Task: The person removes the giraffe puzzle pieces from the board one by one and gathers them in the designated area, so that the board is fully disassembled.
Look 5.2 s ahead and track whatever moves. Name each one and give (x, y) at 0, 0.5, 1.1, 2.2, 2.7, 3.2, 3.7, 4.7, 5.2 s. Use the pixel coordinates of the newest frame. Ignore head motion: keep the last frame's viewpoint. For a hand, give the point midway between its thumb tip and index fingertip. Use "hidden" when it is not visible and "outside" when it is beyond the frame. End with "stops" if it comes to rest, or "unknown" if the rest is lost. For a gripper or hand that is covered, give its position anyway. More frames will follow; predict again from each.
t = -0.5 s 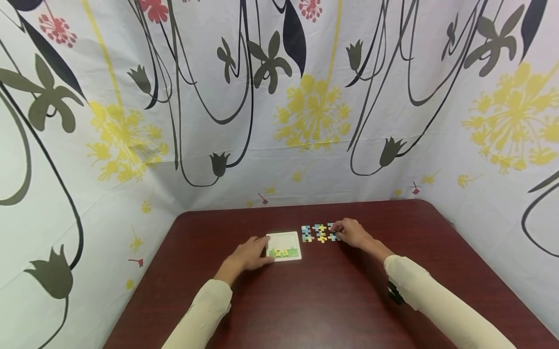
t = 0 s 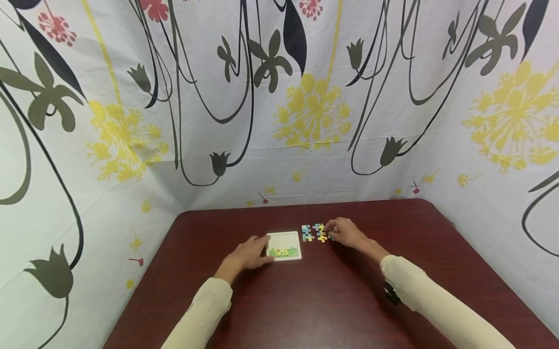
green corner puzzle piece: (272, 253) (272, 253) (272, 253) (272, 251) (273, 251) (284, 249) (305, 245) (309, 247) hidden
right hand: (332, 232) (317, 235) (289, 245) (281, 251) (280, 247) (290, 243) (311, 239) (314, 239) (299, 244)

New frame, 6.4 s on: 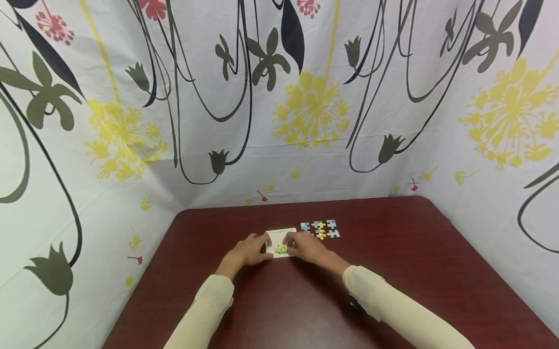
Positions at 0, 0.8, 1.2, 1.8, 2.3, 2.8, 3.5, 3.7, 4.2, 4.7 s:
yellow and green puzzle piece: (281, 248) (292, 242) (305, 239) (320, 240) (321, 243) stops
right hand: (290, 247) (300, 239) (314, 236) (328, 237) (330, 241) (331, 242) (326, 239) (319, 239) (302, 242) (295, 247)

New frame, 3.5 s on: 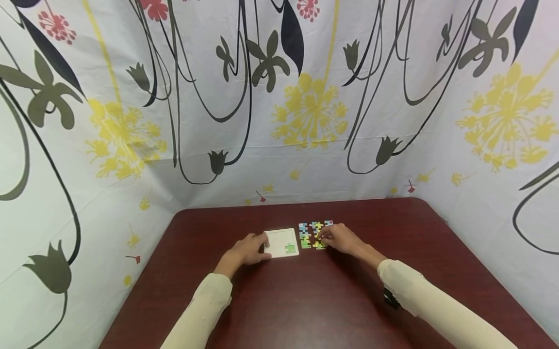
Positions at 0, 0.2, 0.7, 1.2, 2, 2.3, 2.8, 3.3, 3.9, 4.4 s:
green corner puzzle piece: (290, 248) (290, 248) (290, 248) (290, 248) (289, 246) (289, 247) (302, 239) (317, 236) (333, 239) (334, 244)
right hand: (325, 240) (317, 240) (300, 242) (294, 247) (293, 246) (294, 244) (306, 237) (319, 233) (337, 235) (339, 240)

